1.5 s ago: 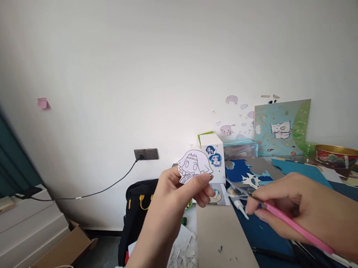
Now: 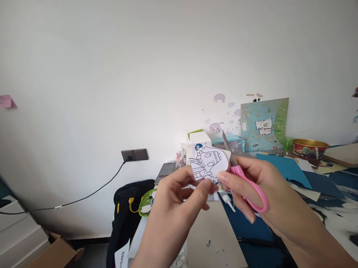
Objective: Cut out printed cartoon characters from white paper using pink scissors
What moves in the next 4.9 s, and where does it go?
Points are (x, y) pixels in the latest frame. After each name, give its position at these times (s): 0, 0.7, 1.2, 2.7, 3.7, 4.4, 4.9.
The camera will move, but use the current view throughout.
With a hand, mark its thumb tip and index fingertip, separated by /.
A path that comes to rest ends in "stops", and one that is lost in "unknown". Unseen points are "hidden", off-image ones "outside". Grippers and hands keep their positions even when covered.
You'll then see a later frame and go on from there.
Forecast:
pink-handled curved scissors: (239, 173) (283, 213) (269, 223) (265, 223) (262, 220) stops
white paper with outlined cartoon character: (210, 165) (205, 164) (219, 176) (220, 179) (215, 174) (214, 172) (213, 171)
left hand: (212, 177)/(214, 179) (200, 178)/(205, 162) (219, 200)/(223, 176) (221, 199)/(226, 180) (219, 195)/(221, 174) (215, 195)/(221, 174) (216, 194)/(222, 173)
right hand: (213, 171)/(229, 189) (275, 256)/(260, 232) outside/(257, 252) outside/(260, 254) outside/(249, 250) outside/(248, 251) (233, 262)/(227, 236)

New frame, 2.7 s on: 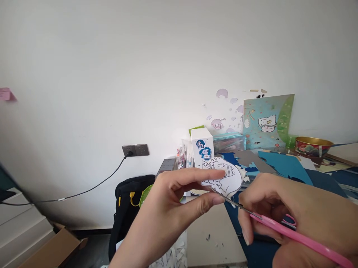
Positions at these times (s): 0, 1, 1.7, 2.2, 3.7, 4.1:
pink-handled curved scissors: (270, 223) (267, 220) (267, 219) (267, 218) (264, 216) (263, 215)
white paper with outlined cartoon character: (223, 176) (218, 171) (217, 169) (216, 168) (212, 170) (211, 170)
left hand: (224, 197)/(230, 177) (221, 192)/(225, 171) (217, 193)/(225, 171) (218, 192)/(226, 170) (206, 177)/(214, 169) (207, 176)/(214, 169)
right hand: outside/(264, 254) outside/(252, 249) outside/(251, 250) (236, 262)/(229, 235) (250, 240)/(249, 243) (240, 232)/(229, 233)

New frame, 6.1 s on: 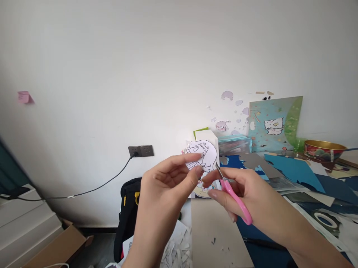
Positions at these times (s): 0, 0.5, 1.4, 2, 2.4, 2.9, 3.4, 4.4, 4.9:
pink-handled curved scissors: (229, 189) (244, 181) (239, 236) outside outside outside outside outside outside
white paper with outlined cartoon character: (201, 156) (208, 167) (205, 242) (211, 241) (211, 243) stops
left hand: (203, 167)/(202, 159) (211, 179)/(208, 168) (220, 238)/(219, 245) (225, 251)/(225, 264) (228, 256)/(228, 265) (228, 261)/(230, 267) (227, 263)/outside (226, 260)/outside (228, 262)/outside
right hand: (207, 193)/(206, 192) (214, 176)/(226, 192) (235, 248)/(228, 233) outside outside outside outside outside outside

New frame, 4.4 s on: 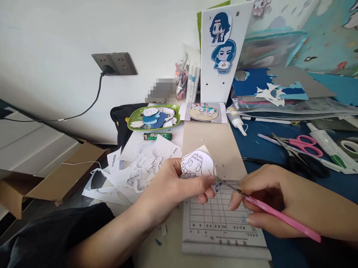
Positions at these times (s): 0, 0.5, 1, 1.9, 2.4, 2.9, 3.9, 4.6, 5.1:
pink-handled curved scissors: (262, 205) (267, 208) (267, 208) (264, 206) (262, 205) (259, 204) (251, 181) (254, 213) (254, 215)
white paper with outlined cartoon character: (198, 165) (198, 166) (198, 167) (198, 167) (197, 166) (196, 165) (211, 180) (204, 174) (205, 176)
left hand: (216, 181)/(213, 193) (218, 182)/(213, 194) (218, 183)/(215, 196) (216, 183)/(215, 195) (216, 182)/(213, 196) (215, 180)/(213, 196) (233, 190)/(232, 200) (227, 185)/(225, 197) (227, 190)/(230, 212)
right hand: (245, 227)/(235, 223) (251, 223)/(243, 225) (248, 226)/(241, 222) (243, 217)/(237, 215) unknown

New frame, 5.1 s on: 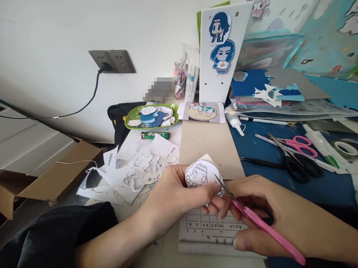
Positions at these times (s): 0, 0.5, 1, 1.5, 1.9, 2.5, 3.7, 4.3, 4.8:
pink-handled curved scissors: (250, 214) (254, 217) (251, 215) (246, 210) (244, 208) (254, 205) (265, 179) (261, 171) (280, 154)
white paper with outlined cartoon character: (202, 175) (204, 176) (203, 175) (200, 174) (200, 174) (204, 174) (227, 169) (217, 165) (209, 158)
left hand: (224, 189)/(226, 210) (227, 188)/(226, 209) (230, 192)/(224, 207) (223, 182)/(224, 201) (221, 181)/(222, 204) (225, 184)/(223, 200) (226, 180)/(218, 170) (219, 175)/(229, 172) (213, 170)/(220, 165)
right hand: (228, 251)/(216, 220) (242, 267)/(217, 227) (229, 255)/(215, 223) (230, 224)/(217, 225) (227, 218)/(218, 222) (235, 243)/(226, 216) (234, 185)/(254, 194) (234, 193)/(229, 169) (256, 160)/(246, 147)

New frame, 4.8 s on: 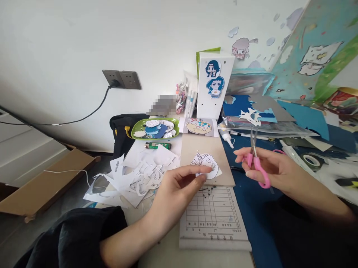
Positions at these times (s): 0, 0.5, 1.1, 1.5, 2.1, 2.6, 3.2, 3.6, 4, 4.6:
pink-handled curved scissors: (257, 163) (271, 210) (260, 209) (259, 212) (259, 214) (258, 211) (257, 208) (257, 210) stops
white paper with outlined cartoon character: (206, 165) (212, 170) (222, 182) (224, 184) (224, 185) (224, 182) stops
left hand: (209, 174)/(214, 170) (208, 181)/(215, 171) (222, 199)/(228, 179) (221, 202)/(229, 181) (222, 203)/(230, 182) (223, 202)/(229, 180) stops
right hand: (241, 167)/(235, 157) outside/(267, 259) (270, 252)/(257, 237) (274, 265)/(255, 240) (253, 246)/(250, 242) (255, 236)/(250, 244) (257, 244)/(245, 235) (250, 251)/(247, 243) (246, 242)/(243, 246) (250, 248)/(243, 245)

